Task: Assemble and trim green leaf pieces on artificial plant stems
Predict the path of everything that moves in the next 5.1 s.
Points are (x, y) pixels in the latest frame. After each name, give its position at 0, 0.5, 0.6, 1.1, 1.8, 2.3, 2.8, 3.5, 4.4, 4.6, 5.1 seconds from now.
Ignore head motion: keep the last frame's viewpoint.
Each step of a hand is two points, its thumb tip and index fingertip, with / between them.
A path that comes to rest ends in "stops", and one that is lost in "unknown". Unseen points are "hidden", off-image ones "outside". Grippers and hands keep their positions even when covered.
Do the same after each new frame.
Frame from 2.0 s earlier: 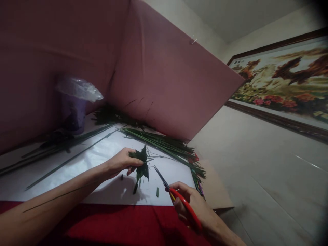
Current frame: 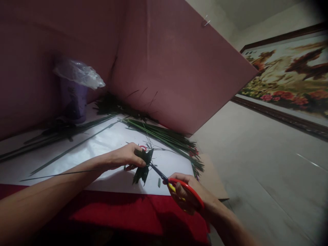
right hand: (174, 181)/(172, 189) (170, 185)/(170, 190) (169, 185)/(170, 190) (169, 178)/(171, 190) (166, 184)/(166, 189) (166, 191)/(167, 188) (172, 188)/(168, 190) (171, 184)/(165, 188) (169, 182)/(163, 188) stops

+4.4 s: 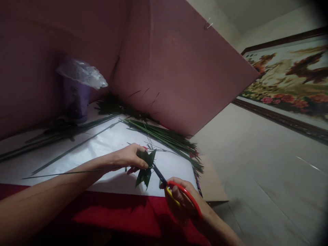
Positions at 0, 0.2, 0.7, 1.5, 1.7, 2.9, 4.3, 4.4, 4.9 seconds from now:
red and yellow scissors: (174, 190) (173, 189) (173, 190) (173, 190) (174, 186) (166, 187) (165, 184) stops
folded green leaf piece: (146, 167) (145, 166) (146, 167) (145, 167) (145, 165) (146, 156) stops
long thin green stem: (85, 171) (84, 171) (84, 171) (85, 171) (85, 168) (88, 160) (89, 164) stops
left hand: (149, 167)/(148, 166) (148, 167)/(148, 166) (148, 167)/(148, 166) (149, 168)/(146, 167) (149, 166)/(145, 166) (147, 154)/(139, 155) (147, 154)/(146, 154) stops
right hand: (172, 184)/(165, 190) (171, 182)/(164, 188) (171, 183)/(166, 189) (169, 186)/(167, 193) (165, 186)/(168, 189) (164, 193)/(161, 181) (162, 186)/(160, 176) stops

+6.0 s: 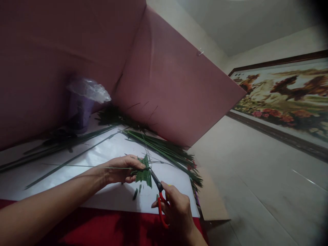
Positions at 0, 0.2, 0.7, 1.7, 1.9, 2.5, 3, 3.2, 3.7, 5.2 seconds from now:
red and yellow scissors: (162, 194) (163, 193) (163, 192) (164, 197) (165, 197) (165, 198) (166, 194) (162, 195) (164, 197) (164, 202)
long thin green stem: (95, 167) (96, 166) (97, 165) (85, 183) (85, 183) (85, 183) (92, 170) (93, 169) (85, 181) (80, 199)
left hand: (145, 168)/(142, 171) (146, 168)/(141, 170) (145, 169)/(141, 172) (147, 167)/(144, 169) (147, 168)/(144, 169) (147, 169)/(144, 170) (145, 166)/(137, 169) (144, 165)/(139, 170) (148, 169)/(146, 170) (149, 174)/(146, 174)
right hand: (162, 198)/(160, 184) (160, 197)/(161, 182) (160, 195)/(162, 183) (159, 203)/(160, 190) (163, 212)/(161, 193) (162, 207)/(160, 191) (158, 200)/(159, 190) (155, 202)/(157, 192) (157, 202)/(158, 192) (158, 207)/(158, 196)

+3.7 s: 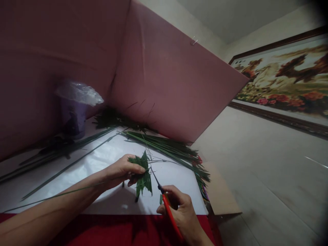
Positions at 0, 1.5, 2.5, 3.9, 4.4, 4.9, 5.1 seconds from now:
red and yellow scissors: (165, 198) (166, 203) stops
long thin green stem: (78, 189) (74, 208) (82, 193) (78, 184) (76, 188) stops
right hand: (158, 204)/(159, 193) (159, 210)/(159, 198) (163, 213)/(160, 200) (165, 213)/(161, 204) (161, 213)/(160, 203) (160, 213)/(161, 205) (160, 215)/(161, 206)

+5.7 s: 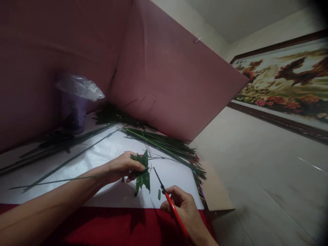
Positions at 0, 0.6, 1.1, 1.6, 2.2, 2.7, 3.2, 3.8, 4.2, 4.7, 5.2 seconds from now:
red and yellow scissors: (169, 199) (149, 182) (153, 179) stops
folded green leaf piece: (142, 170) (143, 164) (144, 161) (147, 160) (142, 158) (144, 158) (141, 159) (136, 154) (134, 152) (129, 152) (117, 151)
long thin green stem: (78, 178) (83, 174) (96, 169) (123, 147) (130, 145) (138, 144) (135, 138) (151, 146) (152, 150) (151, 149) (149, 146)
left hand: (145, 169)/(141, 170) (145, 155)/(145, 162) (144, 148)/(146, 158) (146, 159)/(145, 158) (142, 158)/(142, 155) (142, 156)/(140, 154) (140, 156)/(140, 155) (136, 153)/(138, 153) (136, 151)/(138, 152) (133, 152)/(135, 146) (130, 142)/(131, 144)
right hand: (160, 202)/(163, 198) (153, 169)/(149, 169) (145, 156)/(146, 160) (150, 157)/(150, 158) (158, 156)/(146, 162) (148, 160)/(146, 163) (149, 159)/(145, 166) (151, 159)/(142, 167) (149, 161)/(140, 168) stops

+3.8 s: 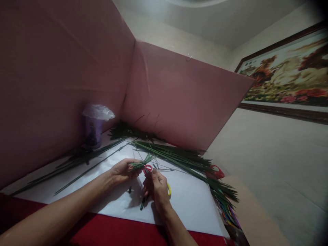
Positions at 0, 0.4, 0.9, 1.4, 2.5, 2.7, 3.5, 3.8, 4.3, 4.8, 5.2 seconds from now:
folded green leaf piece: (142, 164) (140, 162) (133, 161) (122, 160) (134, 176) (134, 176) (146, 176) (150, 179) (149, 175) (146, 172) (146, 169)
long thin green stem: (154, 156) (155, 159) (155, 159) (153, 155) (154, 159) (154, 159) (161, 151) (164, 159) (162, 162) (163, 165) (147, 217)
left hand: (141, 163)/(143, 163) (140, 161)/(142, 161) (135, 161)/(138, 156) (131, 152)/(133, 153) (131, 159)/(134, 158) (133, 161)/(134, 160) (139, 169)/(140, 163) (145, 172)/(146, 168) (147, 180)/(151, 173) (147, 179)/(150, 173) (144, 173)/(146, 169)
right hand: (154, 169)/(147, 176) (152, 170)/(145, 178) (151, 171)/(145, 179) (151, 172)/(144, 179) (160, 169)/(152, 177) (160, 169)/(152, 177) (157, 167)/(156, 169) (156, 168)/(156, 174) (154, 170)/(153, 174) (153, 174)/(151, 176) (148, 178)/(143, 179)

